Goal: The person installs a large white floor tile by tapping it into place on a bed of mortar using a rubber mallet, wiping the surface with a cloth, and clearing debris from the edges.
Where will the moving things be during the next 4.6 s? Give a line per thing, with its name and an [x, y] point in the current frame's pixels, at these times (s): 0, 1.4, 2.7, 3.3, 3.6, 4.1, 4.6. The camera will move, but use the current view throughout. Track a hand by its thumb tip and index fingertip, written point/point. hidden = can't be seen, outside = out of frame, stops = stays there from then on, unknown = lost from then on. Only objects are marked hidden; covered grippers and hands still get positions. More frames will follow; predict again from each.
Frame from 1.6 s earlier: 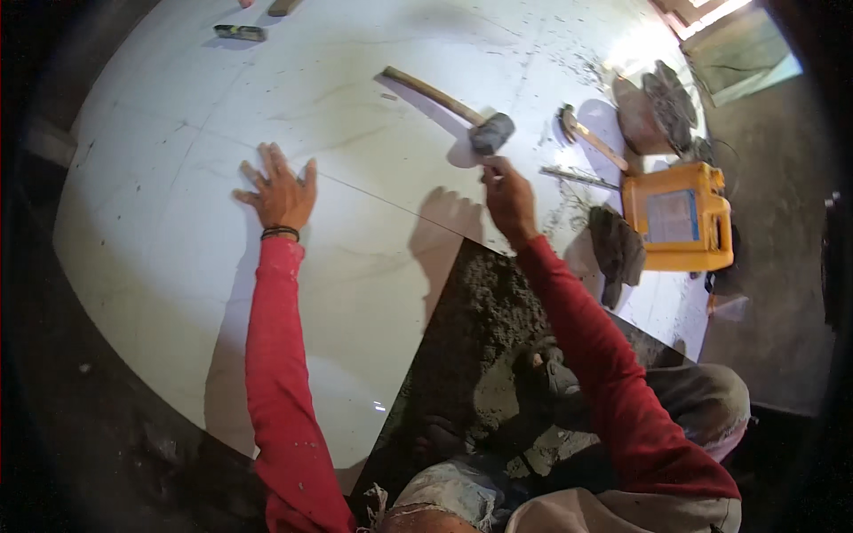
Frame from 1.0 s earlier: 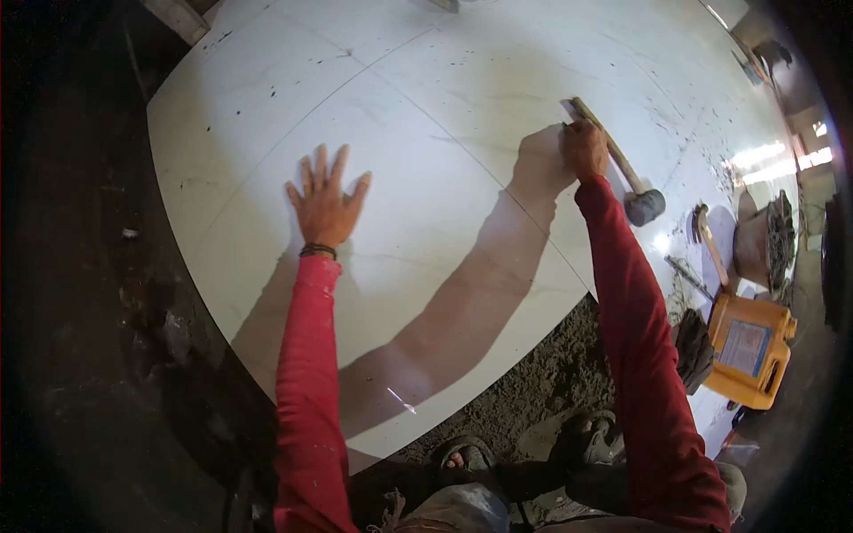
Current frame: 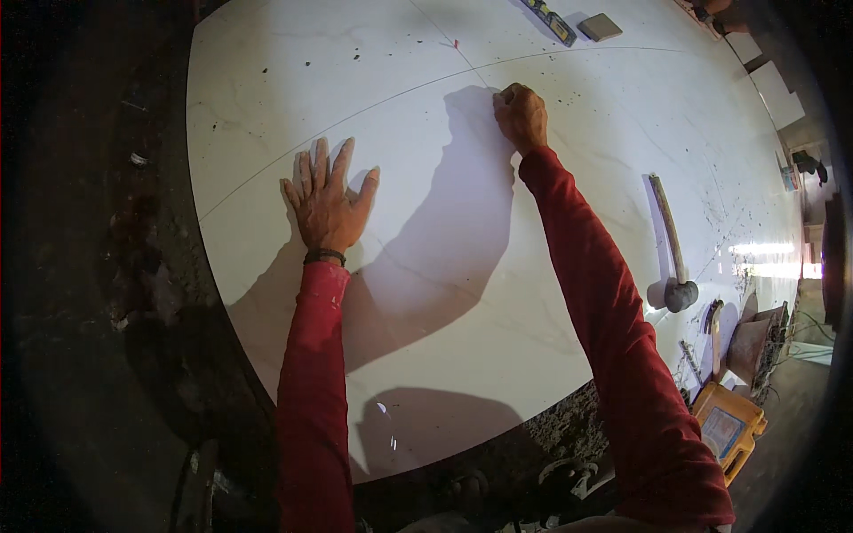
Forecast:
left hand: [372, 176]/[346, 141] [436, 119]/[398, 88] [439, 118]/[397, 87] [226, 228]/[204, 213] [210, 219]/[193, 201] [212, 210]/[193, 196] [248, 239]/[220, 221]
right hand: [494, 96]/[501, 98] [473, 70]/[465, 67] [484, 99]/[486, 73] [560, 264]/[575, 219] [687, 304]/[683, 310] [678, 379]/[678, 381] [667, 400]/[676, 396]

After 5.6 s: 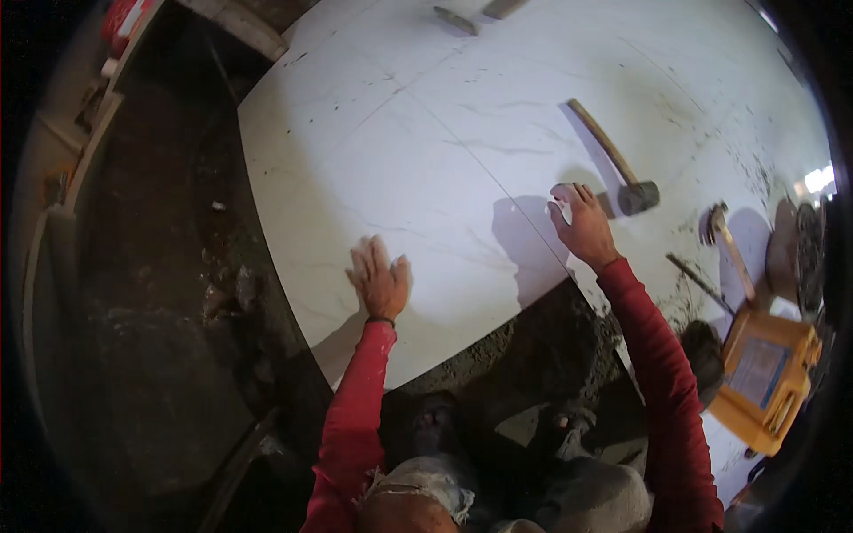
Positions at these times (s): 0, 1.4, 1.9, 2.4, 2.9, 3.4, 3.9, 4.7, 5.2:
rubber mallet with wooden handle: [617, 163] [617, 163] [641, 191] [616, 372] [593, 348] [589, 346] [582, 355] stops
left hand: [397, 260]/[368, 240] [439, 164]/[433, 144] [495, 303]/[490, 276] [475, 311]/[477, 306] [480, 331]/[467, 308] [477, 333]/[467, 313] [471, 331]/[462, 312] stops
right hand: [556, 208]/[559, 198] [549, 169]/[555, 150] [643, 233]/[657, 211] [653, 397]/[650, 391] [637, 367]/[637, 366] [633, 368]/[630, 368] [623, 379]/[621, 381] [611, 382]/[614, 383] [613, 381]/[617, 381]

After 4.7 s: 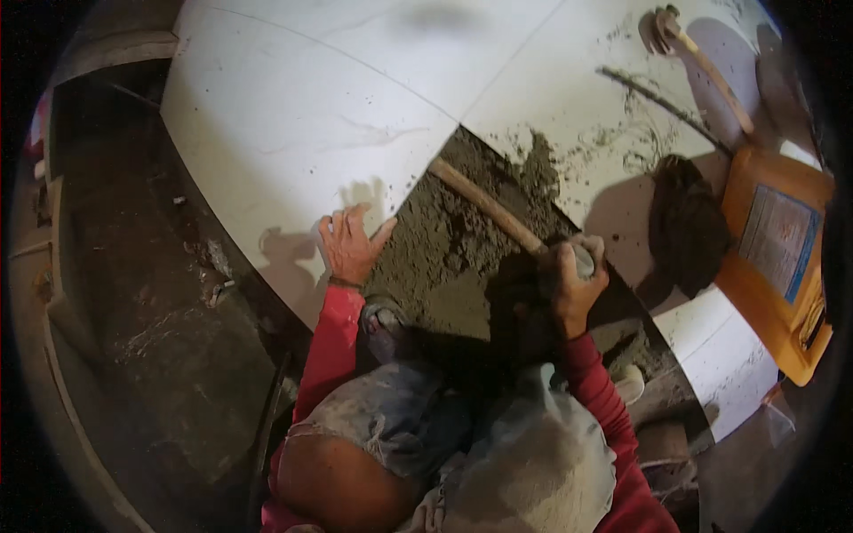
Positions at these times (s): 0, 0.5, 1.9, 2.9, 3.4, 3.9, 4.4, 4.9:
rubber mallet with wooden handle: [512, 227] [516, 225] [305, 342] [407, 346] [427, 362] [423, 363] [370, 375] [326, 268]
left hand: [389, 220]/[363, 204] [393, 225]/[363, 208] [310, 294]/[304, 294] [310, 285]/[295, 281] [306, 288]/[293, 285] [304, 292]/[293, 288] [302, 287]/[289, 283] [293, 242]/[282, 228]
right hand: [564, 248]/[572, 248] [567, 246]/[575, 245] [342, 455]/[288, 424] [423, 387]/[413, 378] [434, 404]/[427, 388] [430, 413]/[425, 395] [358, 422]/[348, 392] [259, 286]/[268, 267]

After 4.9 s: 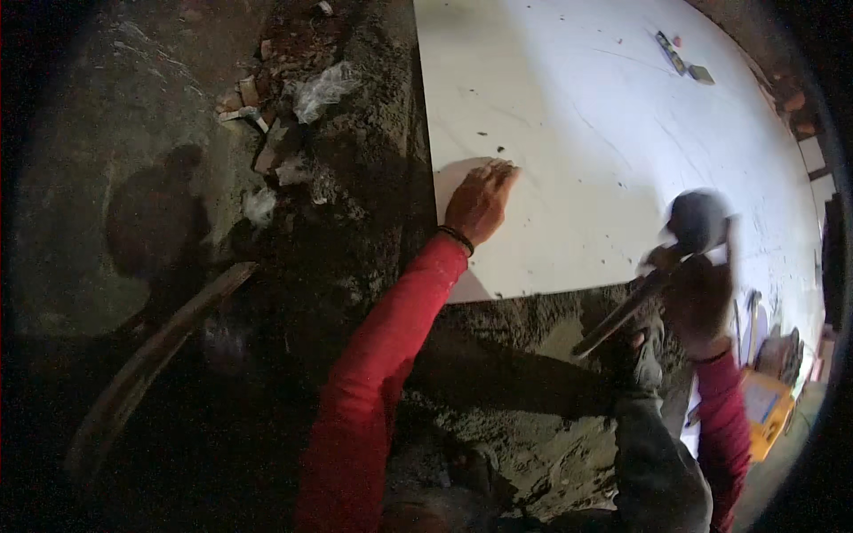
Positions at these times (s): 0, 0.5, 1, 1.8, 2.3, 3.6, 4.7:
rubber mallet with wooden handle: [660, 273] [593, 177] [541, 118] [578, 133] [629, 145] [622, 152] [622, 152]
left hand: [501, 190]/[513, 169] [471, 85]/[452, 62] [460, 64]/[427, 45] [451, 64]/[417, 47] [588, 84]/[568, 52] [491, 137]/[465, 107] [445, 124]/[436, 110]
right hand: [722, 253]/[689, 237] [579, 177]/[574, 183] [551, 155]/[538, 129] [572, 156]/[562, 152] [617, 154]/[609, 157] [689, 227]/[695, 222] [736, 462]/[731, 471]

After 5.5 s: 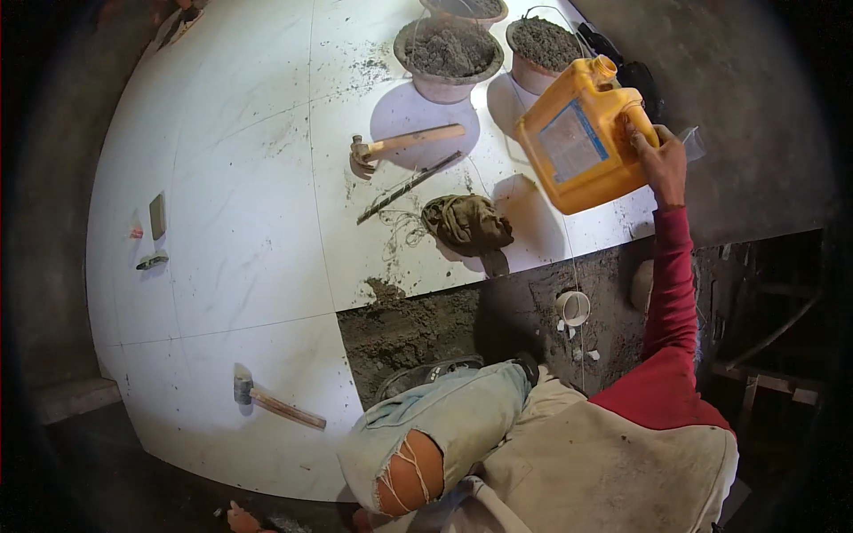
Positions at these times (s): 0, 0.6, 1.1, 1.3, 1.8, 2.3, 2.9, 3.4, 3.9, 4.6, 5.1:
metal putty scraper: hidden hidden hidden hidden hidden [214, 419] [235, 466] [221, 438] [185, 341] [160, 288] [165, 294]
left hand: [231, 499]/[230, 503] [188, 519]/[197, 526] unknown

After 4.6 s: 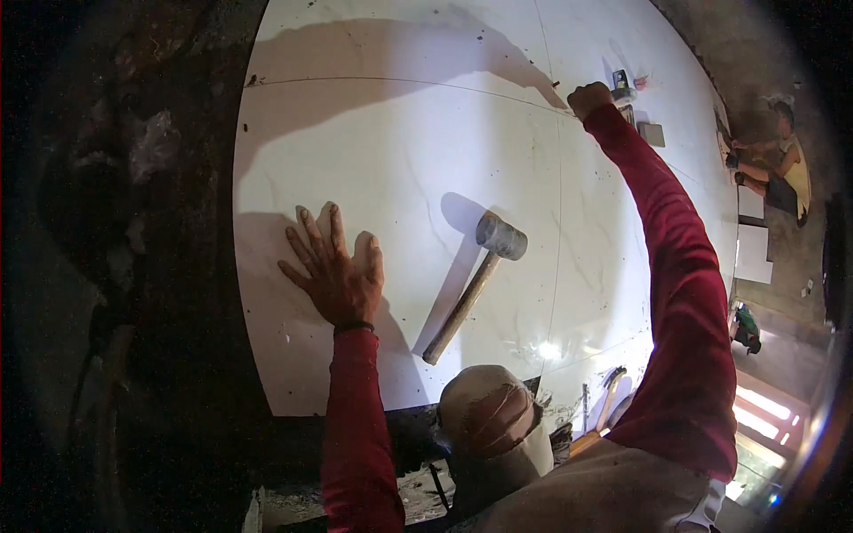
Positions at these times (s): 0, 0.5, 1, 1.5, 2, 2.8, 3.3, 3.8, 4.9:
metal putty scraper: [602, 97] [587, 90] [540, 66] [568, 79] [591, 94] [393, 30] [496, 117] [579, 219] [579, 219]
right hand: [577, 104]/[581, 107] [568, 108]/[570, 105] [518, 100]/[520, 88] [366, 39]/[370, 25] [576, 103]/[580, 101] [392, 69]/[390, 62] [189, 124]/[187, 118] [527, 149]/[552, 127] [453, 210]/[473, 191]

